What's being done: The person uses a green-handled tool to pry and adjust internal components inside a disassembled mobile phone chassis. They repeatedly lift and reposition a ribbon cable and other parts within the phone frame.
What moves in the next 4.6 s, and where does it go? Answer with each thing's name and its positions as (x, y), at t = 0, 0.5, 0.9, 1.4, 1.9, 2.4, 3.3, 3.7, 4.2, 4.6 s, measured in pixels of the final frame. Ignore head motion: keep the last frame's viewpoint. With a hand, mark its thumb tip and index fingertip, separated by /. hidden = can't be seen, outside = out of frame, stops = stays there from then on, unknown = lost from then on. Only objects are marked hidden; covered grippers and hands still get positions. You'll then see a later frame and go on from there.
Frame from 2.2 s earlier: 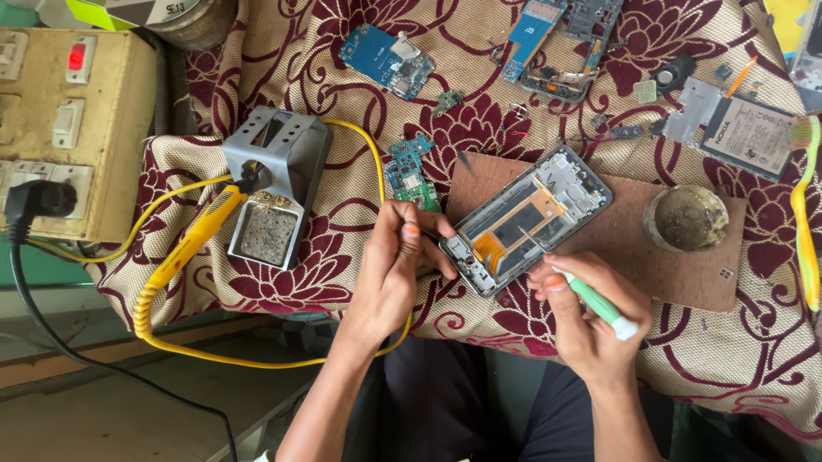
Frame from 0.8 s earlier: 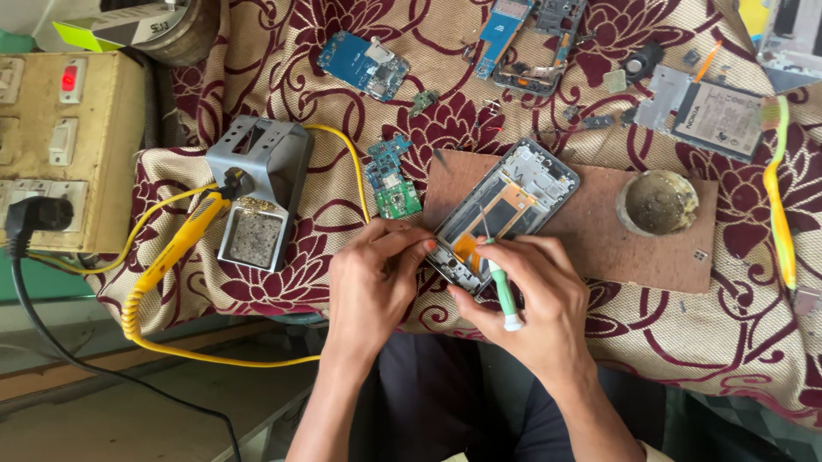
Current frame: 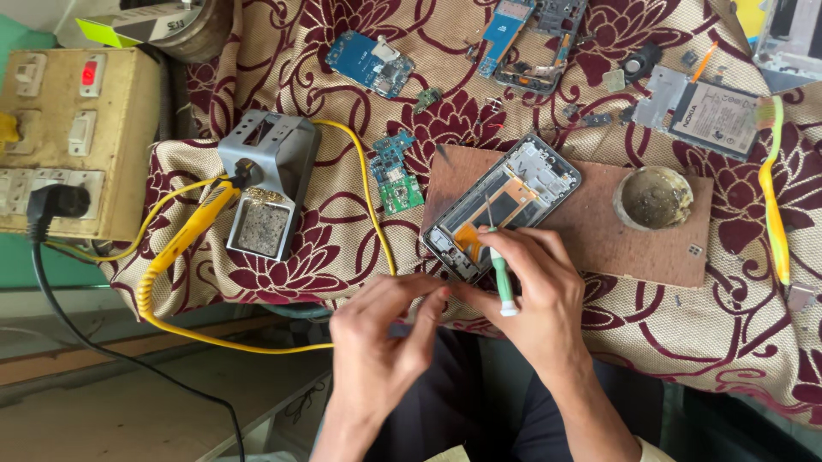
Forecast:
green-handled screwdriver: (500, 266) (500, 264) (512, 270) (539, 269) (533, 259) (532, 261) (538, 263) stops
left hand: (437, 295)/(434, 287) (362, 312)/(328, 272) (464, 270)/(410, 211) (467, 290)/(413, 204) (469, 294)/(419, 211) stops
right hand: (459, 283)/(485, 233) (450, 302)/(484, 234) (510, 273)/(502, 237) (502, 244)/(504, 245) (496, 238)/(501, 242) (496, 245)/(497, 239) (501, 247)/(500, 243) stops

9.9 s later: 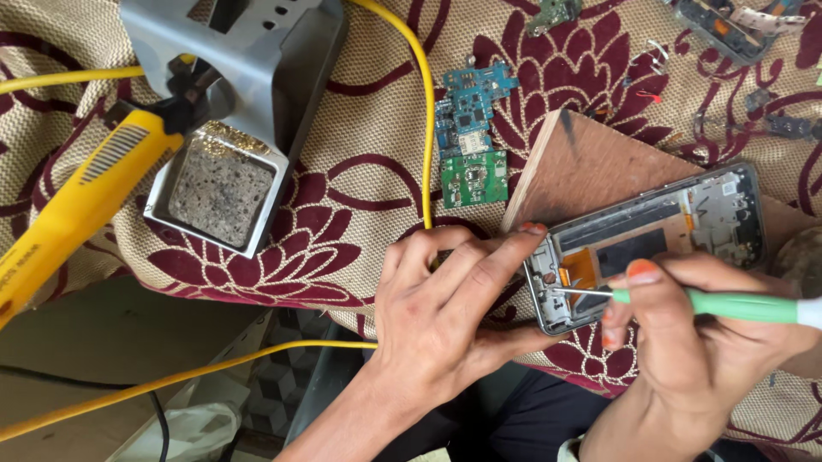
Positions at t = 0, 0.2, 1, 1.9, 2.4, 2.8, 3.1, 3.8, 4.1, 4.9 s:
green-handled screwdriver: (700, 303) (694, 302) (705, 311) (691, 313) (697, 328) (688, 329) (697, 337) (693, 334) stops
right hand: (641, 263)/(634, 269) (638, 266)/(631, 268) (645, 273)/(636, 277) (633, 272)/(628, 279) (637, 280)/(631, 285) (633, 282)/(625, 285) (638, 293)/(630, 289) (635, 287)/(627, 286) stops

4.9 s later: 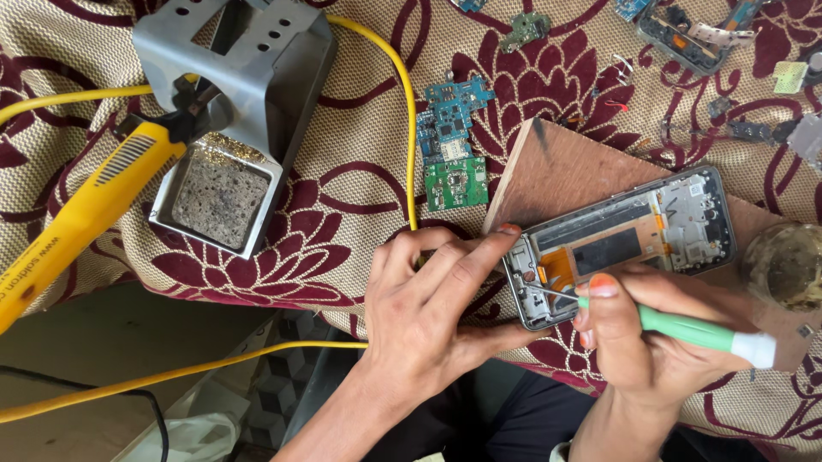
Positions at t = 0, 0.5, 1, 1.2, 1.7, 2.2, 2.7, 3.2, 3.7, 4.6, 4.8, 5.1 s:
green-handled screwdriver: (660, 323) (662, 323) (658, 324) (656, 325) (730, 294) (713, 267) (707, 262) (703, 265) (705, 263) (701, 256) (708, 264) (694, 298)
disassembled phone chassis with orange ribbon cable: (618, 248) (617, 247) (616, 246) (617, 245) (605, 228) (599, 216) (591, 213) (591, 213) (591, 213) (591, 213) (591, 213) (580, 213)
left hand: (532, 338)/(508, 231) (530, 336)/(507, 231) (530, 341)/(504, 230) (535, 340)/(508, 228) (535, 302)/(542, 281) (553, 314)/(551, 312) (558, 306)/(566, 281) (510, 315)/(546, 289) (524, 316)/(527, 310) (492, 266)/(493, 255) (477, 265)/(498, 236) (559, 355)/(519, 227)
right hand: (605, 278)/(599, 282) (607, 278)/(602, 279) (601, 278)/(598, 275) (603, 277)/(599, 274) (694, 252)/(665, 266) (688, 236)/(659, 238) (682, 231)/(657, 236) (678, 233)/(650, 236) (677, 227)/(648, 236) (666, 224)/(641, 239) (678, 227)/(652, 235) (650, 262)/(660, 242)

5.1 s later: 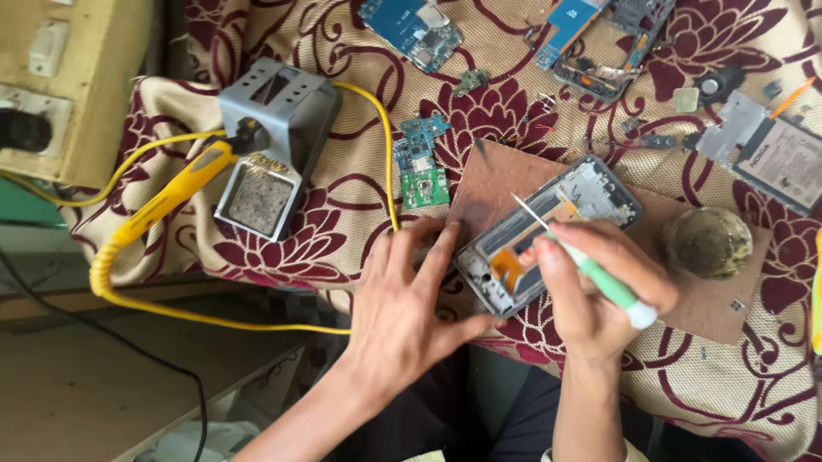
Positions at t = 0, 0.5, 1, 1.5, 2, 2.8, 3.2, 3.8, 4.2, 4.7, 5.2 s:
green-handled screwdriver: (591, 268) (580, 314) (577, 315) (575, 310) (584, 313) (584, 313) (585, 313) (585, 313) (590, 312) (583, 308) (587, 286)
disassembled phone chassis with orange ribbon cable: (547, 236) (571, 228) (580, 237) (583, 235) (583, 235) (586, 236) stops
left hand: (502, 327)/(456, 219) (508, 306)/(463, 221) (504, 300)/(460, 223) (506, 301)/(461, 224) (507, 303)/(463, 226) (507, 304)/(463, 228) (508, 306)/(464, 228) (508, 306)/(464, 227) (506, 303)/(465, 227) (509, 302)/(467, 225) (505, 309)/(463, 227)
right hand: (555, 242)/(560, 227) (540, 287)/(555, 282) (533, 287)/(553, 286) (532, 281)/(549, 280) (539, 283)/(552, 281) (538, 285)/(551, 280) (538, 285)/(553, 281) (541, 287)/(552, 280) (546, 286)/(558, 281) (539, 281)/(554, 278) (547, 251)/(547, 241)

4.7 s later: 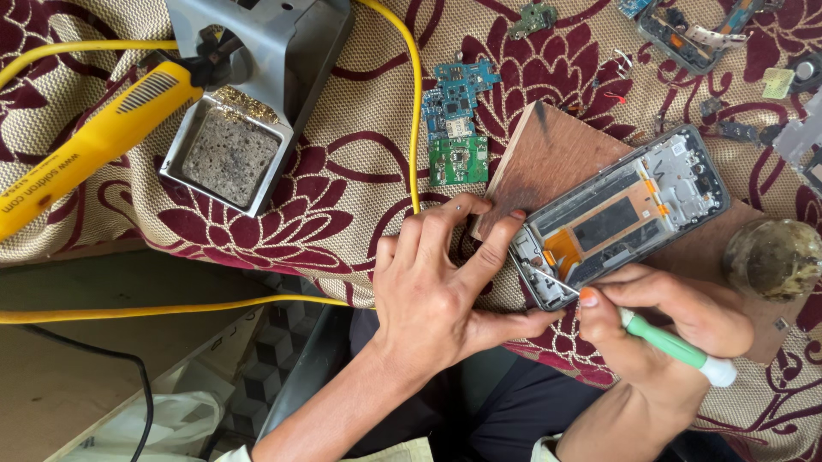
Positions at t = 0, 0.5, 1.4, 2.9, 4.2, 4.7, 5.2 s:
green-handled screwdriver: (642, 329) (699, 329) (564, 319) (705, 314) (631, 358) (633, 356) (630, 349)
disassembled phone chassis with orange ribbon cable: (618, 218) (620, 234) (612, 228) (622, 250) (625, 240) (621, 237) (619, 237)
left hand: (551, 314)/(514, 218) (548, 323)/(513, 222) (537, 331)/(509, 232) (552, 334)/(519, 219) (551, 324)/(514, 223) stops
right hand: (588, 288)/(605, 286) (640, 274)/(641, 261) (526, 303)/(542, 278) (684, 337)/(716, 301) (581, 314)/(600, 311) (581, 316)/(602, 310) (580, 311)/(598, 303)

